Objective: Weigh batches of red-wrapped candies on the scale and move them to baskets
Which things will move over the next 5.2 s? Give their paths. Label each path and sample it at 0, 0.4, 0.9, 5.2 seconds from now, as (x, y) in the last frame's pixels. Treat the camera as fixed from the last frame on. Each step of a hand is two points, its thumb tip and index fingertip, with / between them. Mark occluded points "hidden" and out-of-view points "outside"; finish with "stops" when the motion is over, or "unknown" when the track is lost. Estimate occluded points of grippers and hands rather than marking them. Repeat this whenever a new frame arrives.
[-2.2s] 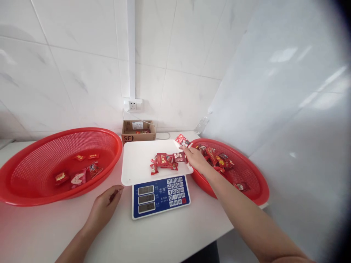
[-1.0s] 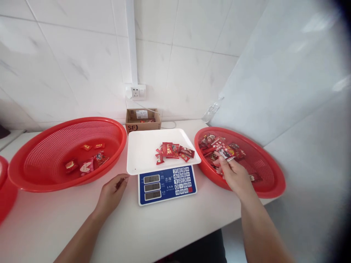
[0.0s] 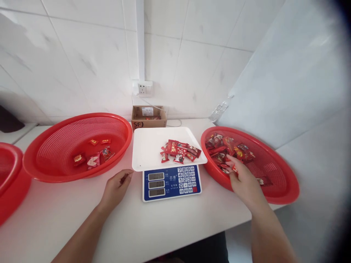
left hand: (131, 175)/(132, 173) (131, 175)/(132, 174) (118, 177)/(120, 170) unknown
right hand: (231, 168)/(227, 154) (228, 167)/(224, 155) (225, 165)/(222, 155) (227, 170)/(219, 160)

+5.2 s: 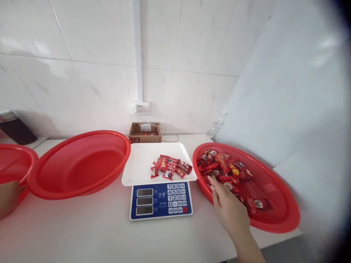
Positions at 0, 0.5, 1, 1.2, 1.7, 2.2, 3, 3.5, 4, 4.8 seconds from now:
dark red wrapped candy: (185, 167) (185, 167) (185, 167) (185, 167) (185, 167) (185, 167) (181, 165) (136, 141) (96, 159) (96, 159)
handful of small red candies: (161, 165) (161, 165) (161, 165) (161, 165) (158, 164) (103, 147) (79, 173) stops
right hand: (215, 188)/(209, 177) (215, 188)/(209, 177) (215, 189)/(208, 177) (215, 189)/(208, 178) (215, 190)/(208, 178) (216, 190)/(208, 178) (216, 191)/(207, 178) (215, 190)/(207, 179) (216, 188)/(211, 174) (178, 171)/(177, 153)

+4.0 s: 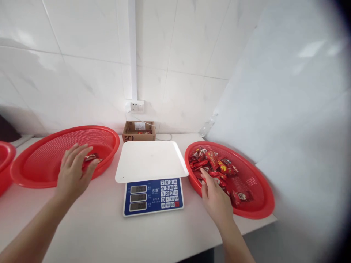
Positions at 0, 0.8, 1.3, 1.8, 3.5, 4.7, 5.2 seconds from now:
small orange-red candy: hidden (162, 169) (155, 166) stops
left hand: (97, 162)/(96, 145) (105, 180)/(108, 174) unknown
right hand: (206, 183)/(201, 170) (171, 167)/(171, 150) (217, 179)/(216, 177) (214, 157)/(212, 153) (216, 168)/(211, 161) (212, 160)/(210, 157) (215, 157)/(212, 148)

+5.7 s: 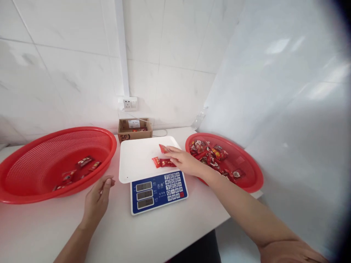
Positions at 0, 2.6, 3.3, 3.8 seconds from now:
red wrapped candy packet: hidden (222, 147) (181, 154) (179, 153)
right hand: (173, 158)/(162, 154) (216, 148)/(217, 148) (176, 153)/(175, 151) (174, 149)/(175, 154)

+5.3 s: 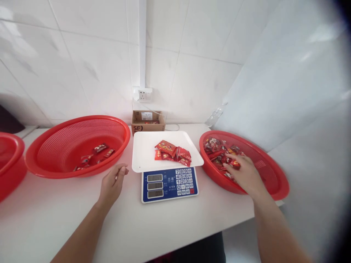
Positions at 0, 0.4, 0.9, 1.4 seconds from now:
left hand: (124, 168)/(127, 167) (126, 168)/(128, 167) (127, 168)/(128, 168) (114, 170)/(117, 165)
right hand: (226, 162)/(226, 155) (229, 168)/(227, 166) (230, 168)/(227, 162) (230, 168)/(229, 162)

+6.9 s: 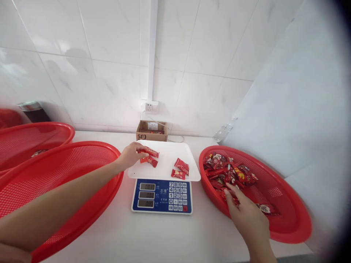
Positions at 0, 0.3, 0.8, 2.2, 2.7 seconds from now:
small orange-red candy: (144, 159) (138, 156) (70, 219) hidden hidden
red candy with white lettering: (152, 161) (147, 164) (147, 164) (163, 154) (89, 183)
large red and gold candy packet: (149, 152) (145, 147) (95, 189) hidden hidden
red wrapped candy packet: (181, 167) (181, 167) (181, 167) (169, 155) (103, 184)
left hand: (147, 153)/(148, 150) (141, 148)/(143, 145) unknown

